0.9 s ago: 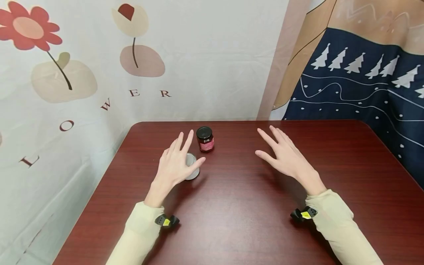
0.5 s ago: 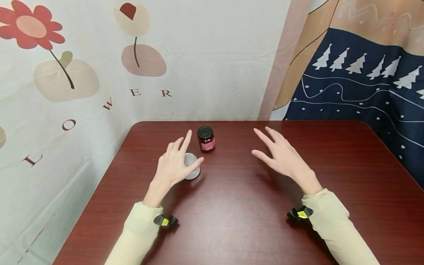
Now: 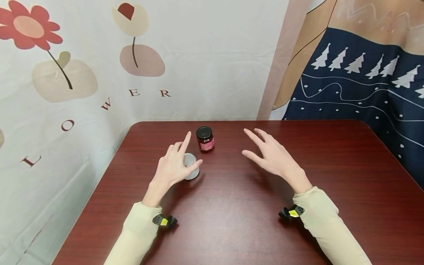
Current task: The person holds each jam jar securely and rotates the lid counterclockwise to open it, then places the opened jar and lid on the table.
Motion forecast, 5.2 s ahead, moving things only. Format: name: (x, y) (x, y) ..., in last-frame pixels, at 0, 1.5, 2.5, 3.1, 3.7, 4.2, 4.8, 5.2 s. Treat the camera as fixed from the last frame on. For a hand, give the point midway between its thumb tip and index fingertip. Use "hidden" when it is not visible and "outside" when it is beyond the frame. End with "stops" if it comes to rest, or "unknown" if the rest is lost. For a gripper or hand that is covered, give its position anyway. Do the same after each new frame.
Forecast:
left hand: (190, 147) (189, 156) (188, 160) (187, 166) stops
right hand: (239, 141) (220, 145) (204, 151) (192, 159) (185, 164) stops

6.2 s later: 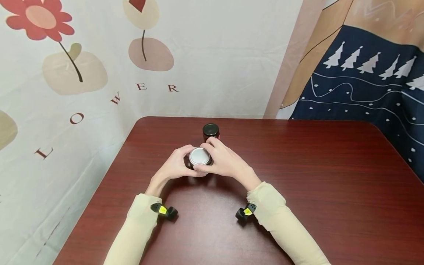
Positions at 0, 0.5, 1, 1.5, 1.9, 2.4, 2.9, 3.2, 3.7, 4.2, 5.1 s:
glass jam jar with white label: (199, 163) (202, 162) (206, 159) (211, 159) (215, 157) (220, 157) (226, 156) (230, 155) (236, 152) (241, 150) (250, 147)
silver jar lid: (199, 156) (202, 156) (206, 154) (212, 153) (216, 151) (221, 151) (228, 150) (232, 149) (239, 146) (245, 144) (256, 143)
left hand: (197, 165) (200, 165) (203, 164) (209, 164) (212, 162) (217, 163) (224, 162) (228, 161) (235, 158) (240, 155) (250, 152)
right hand: (193, 160) (196, 160) (199, 157) (204, 156) (207, 155) (213, 155) (220, 154) (224, 153) (231, 150) (237, 147) (246, 143)

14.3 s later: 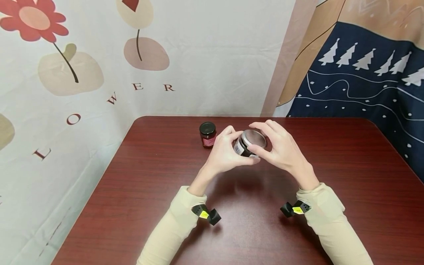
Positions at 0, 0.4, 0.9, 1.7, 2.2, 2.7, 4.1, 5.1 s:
silver jar lid: (254, 140) (254, 139) (254, 140) (255, 140) (256, 139) (257, 137) (263, 128) (268, 128)
left hand: (249, 151) (245, 150) (244, 150) (246, 153) (247, 153) (247, 152) (246, 144) (242, 143)
right hand: (244, 137) (245, 138) (245, 140) (245, 141) (246, 140) (248, 137) (257, 129) (260, 130)

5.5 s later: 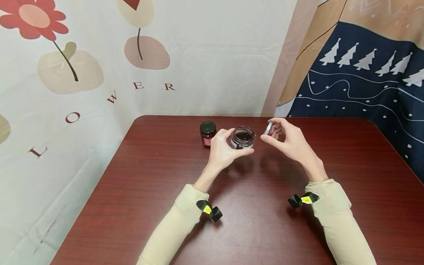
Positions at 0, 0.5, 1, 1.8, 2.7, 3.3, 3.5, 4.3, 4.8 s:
glass jam jar with white label: (242, 139) (242, 140) (240, 140) (236, 143) (234, 145) (233, 146) (234, 146) (235, 146) (238, 144)
silver jar lid: (268, 129) (268, 132) (266, 135) (264, 140) (263, 145) (262, 146) stops
left hand: (241, 143) (240, 143) (238, 144) (234, 144) stops
right hand: (261, 130) (260, 132) (260, 135) (258, 141) (257, 145) (256, 146) (257, 147) (260, 149) (262, 149)

